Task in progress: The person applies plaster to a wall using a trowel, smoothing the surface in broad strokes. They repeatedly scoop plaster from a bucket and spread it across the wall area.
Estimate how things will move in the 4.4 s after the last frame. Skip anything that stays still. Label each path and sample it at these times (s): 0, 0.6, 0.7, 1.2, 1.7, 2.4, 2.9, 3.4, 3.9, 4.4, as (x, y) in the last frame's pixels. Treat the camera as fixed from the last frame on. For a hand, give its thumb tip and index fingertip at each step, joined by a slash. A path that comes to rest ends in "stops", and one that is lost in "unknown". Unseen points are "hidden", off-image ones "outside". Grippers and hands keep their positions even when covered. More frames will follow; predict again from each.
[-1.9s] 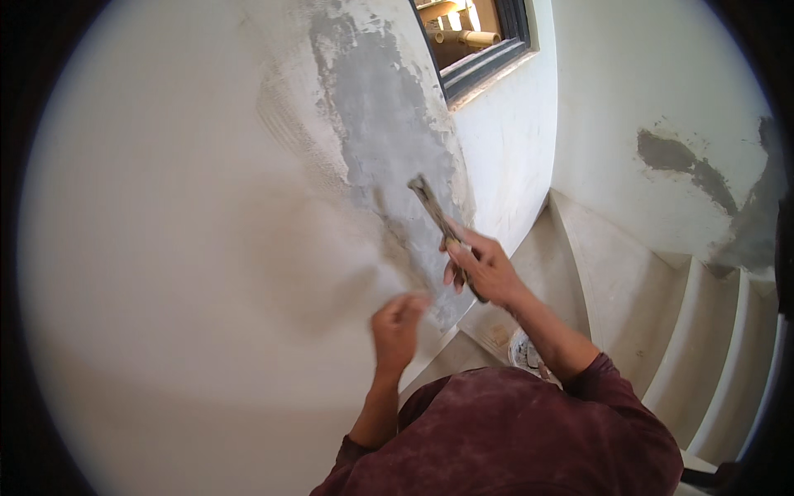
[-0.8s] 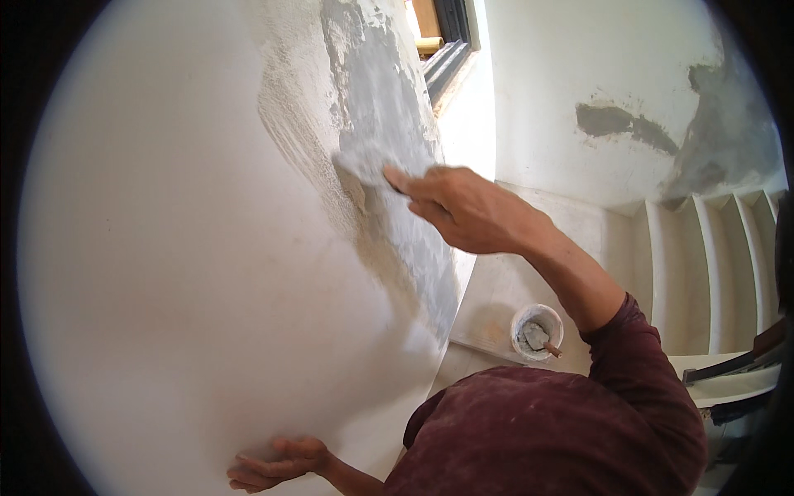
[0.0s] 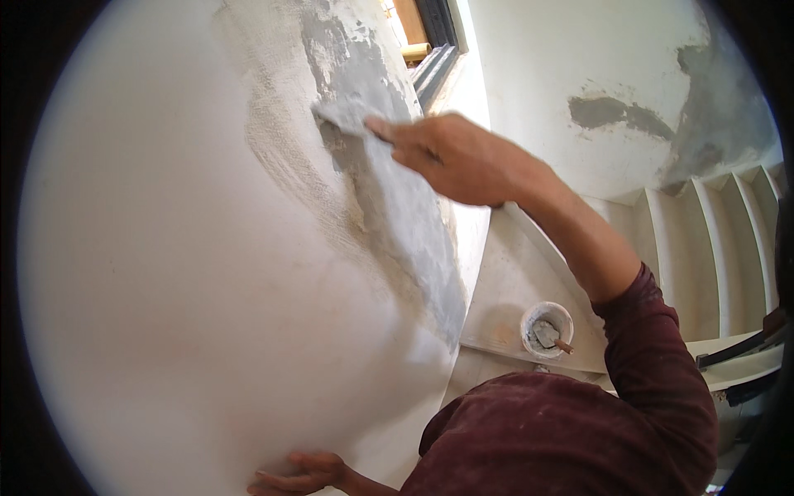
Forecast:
putty knife with black and yellow handle: (376, 131) (378, 169) (402, 174) (406, 200) (383, 157) (402, 127) (364, 55) (378, 176) (391, 132) (411, 196)
left hand: (291, 458)/(253, 475) (292, 453)/(253, 473) (285, 456)/(250, 473) (289, 452)/(252, 472) (292, 452)/(255, 473) (290, 451)/(252, 466) (288, 445)/(250, 461) (291, 452)/(248, 469) (283, 450)/(245, 464) (286, 444)/(247, 460)
right hand: (401, 162)/(382, 139) (393, 195)/(373, 153) (422, 193)/(393, 166) (427, 210)/(399, 191) (412, 175)/(384, 143) (419, 149)/(394, 120) (388, 72)/(371, 55) (399, 195)/(375, 167) (405, 141)/(384, 123) (420, 209)/(400, 175)

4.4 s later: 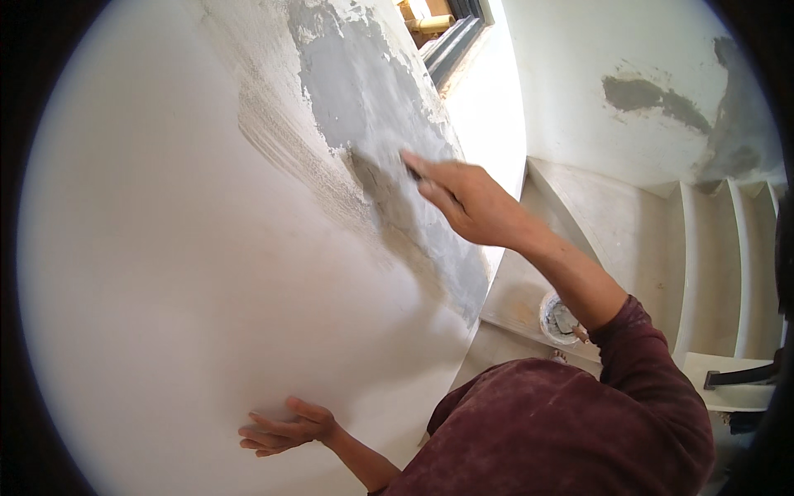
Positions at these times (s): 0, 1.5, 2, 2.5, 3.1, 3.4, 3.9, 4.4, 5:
putty knife with black and yellow handle: (413, 171) (397, 79) (408, 154) (376, 189) (390, 178) (401, 155) (406, 180) (384, 122) (435, 233)
right hand: (421, 185)/(402, 150) (401, 91)/(387, 74) (417, 166)/(401, 147) (397, 200)/(383, 187) (397, 201)/(381, 165) (416, 183)/(399, 154) (421, 207)/(401, 171) (402, 144)/(382, 118) (443, 236)/(427, 217)

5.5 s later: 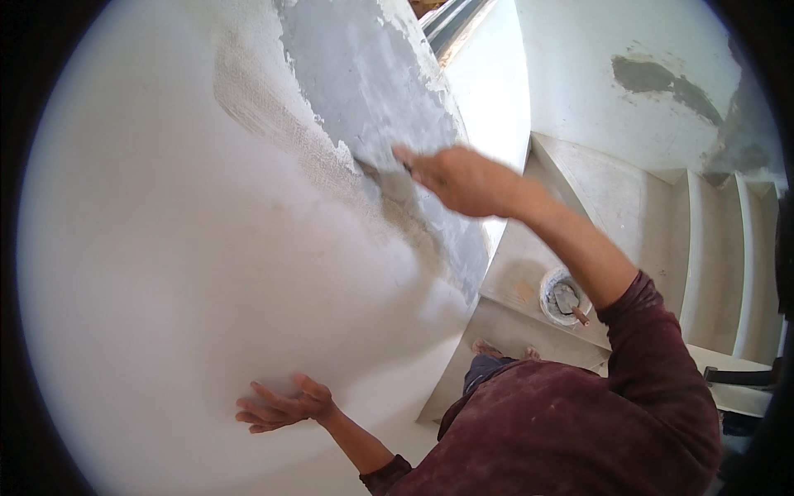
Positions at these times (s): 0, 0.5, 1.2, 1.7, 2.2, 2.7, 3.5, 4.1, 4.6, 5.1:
putty knife with black and yellow handle: (407, 165) (366, 101) (397, 170) (396, 163) (392, 140) (492, 260) (522, 304) (511, 322) (548, 308) (554, 299)
pointed trowel with wooden handle: (572, 306) (572, 306) (572, 306) (572, 306) (572, 306) (572, 306) (572, 306) (563, 308) (595, 307) (589, 304)
right hand: (421, 173)/(406, 149) (385, 118)/(369, 85) (417, 184)/(394, 159) (404, 186)/(390, 149) (410, 161)/(391, 129) (499, 245)/(488, 269) (565, 313)/(570, 304) (563, 309)/(562, 319) (599, 355)/(605, 342) (588, 345)/(596, 333)

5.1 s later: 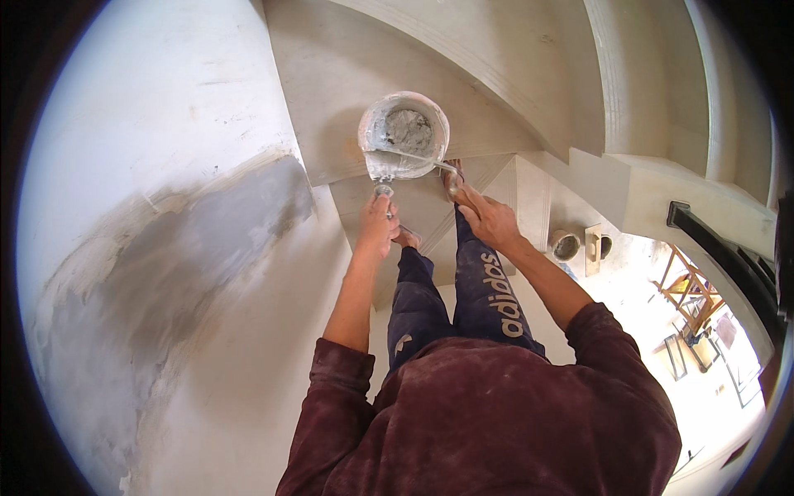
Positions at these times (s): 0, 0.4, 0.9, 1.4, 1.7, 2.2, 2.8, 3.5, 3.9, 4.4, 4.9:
putty knife with black and yellow handle: (385, 186) (386, 178) (379, 171) (384, 171) (382, 177) (378, 178) (373, 176) (374, 178) (381, 176) (380, 175) (372, 169)
pointed trowel with wooden handle: (434, 162) (433, 174) (437, 140) (441, 168) (444, 141) (436, 139) (431, 159) (432, 145) (430, 145) (437, 138) (434, 179)
left hand: (393, 194)/(396, 196) (388, 187)/(392, 190) (382, 185)/(383, 189) (391, 191)/(379, 191) (387, 197)/(376, 197) (385, 195)/(375, 196) (380, 193)/(372, 197) (381, 195)/(372, 199) (384, 195)/(374, 196) (387, 196)/(378, 198) (368, 178)/(383, 184)
right hand: (466, 207)/(470, 183) (463, 218)/(465, 193) (468, 194)/(473, 170) (468, 215)/(468, 189) (467, 191)/(467, 170) (460, 188)/(460, 165) (466, 212)/(464, 189) (464, 201)/(461, 176) (461, 198)/(459, 175) (466, 186)/(466, 162) (471, 237)/(468, 206)

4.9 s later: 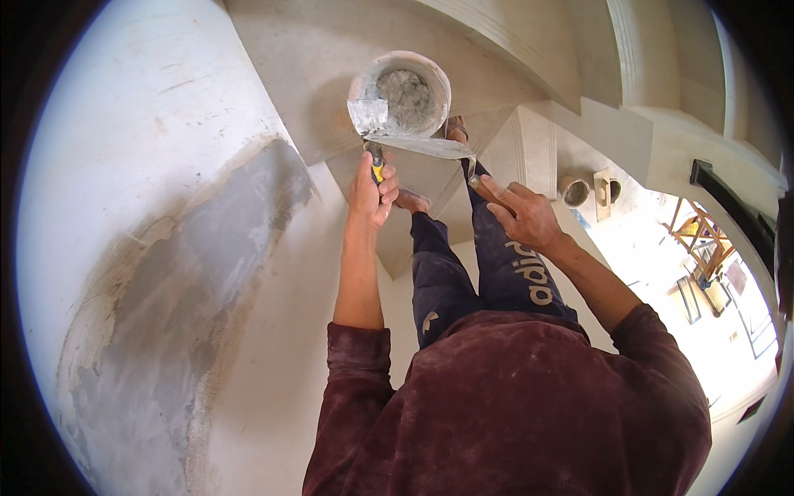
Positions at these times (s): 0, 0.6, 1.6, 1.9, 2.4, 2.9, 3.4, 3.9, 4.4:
putty knife with black and yellow handle: (372, 143) (379, 145) (379, 151) (377, 162) (376, 171) (385, 178) (366, 216) (333, 340) (305, 404)
pointed trowel with wooden handle: (452, 150) (452, 144) (448, 111) (454, 115) (452, 137) (483, 154) (505, 210) (534, 160) (437, 185)
left hand: (369, 154)/(387, 158) (379, 156)/(396, 165) (373, 165)/(392, 172) (366, 171)/(386, 175) (357, 170)/(382, 198) (359, 174)/(386, 206) (339, 228)/(380, 240) (308, 374)/(358, 340) (289, 426)/(338, 392)
right hand: (495, 206)/(488, 173) (489, 198)/(481, 169) (481, 166)/(479, 141) (517, 140)/(495, 159) (528, 130)/(501, 163) (568, 154)/(531, 179) (600, 227)/(579, 241) (509, 293)/(507, 245) (460, 275)/(447, 249)

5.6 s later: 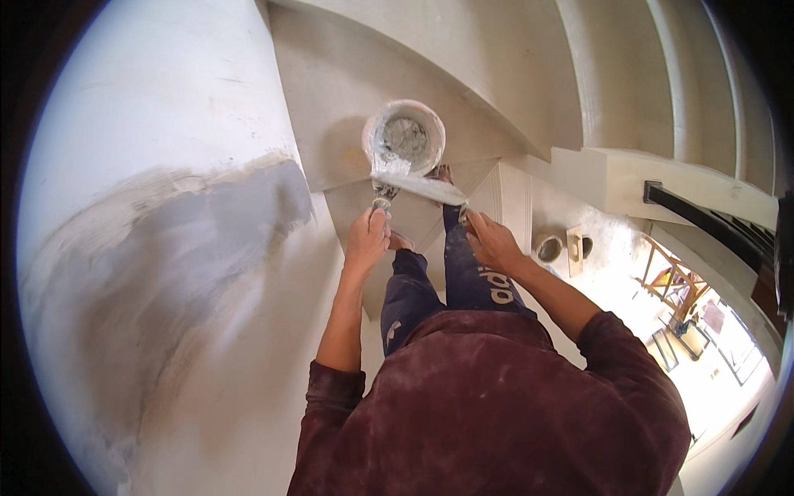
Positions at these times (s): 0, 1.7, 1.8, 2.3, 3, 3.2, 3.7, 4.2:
putty knife with black and yellow handle: (383, 196) (354, 159) stops
pointed trowel with wooden handle: (447, 195) (402, 125) (400, 118) (400, 125) (415, 142) (397, 145) (412, 144) (413, 147)
left hand: (380, 212)/(388, 224) (375, 163)/(365, 162) stops
right hand: (469, 235)/(468, 214) (428, 149)/(426, 140) (426, 144)/(425, 135) (425, 150)/(420, 139) (442, 163)/(430, 150) (432, 160)/(418, 153) (439, 158)/(433, 157) (430, 152)/(439, 156)

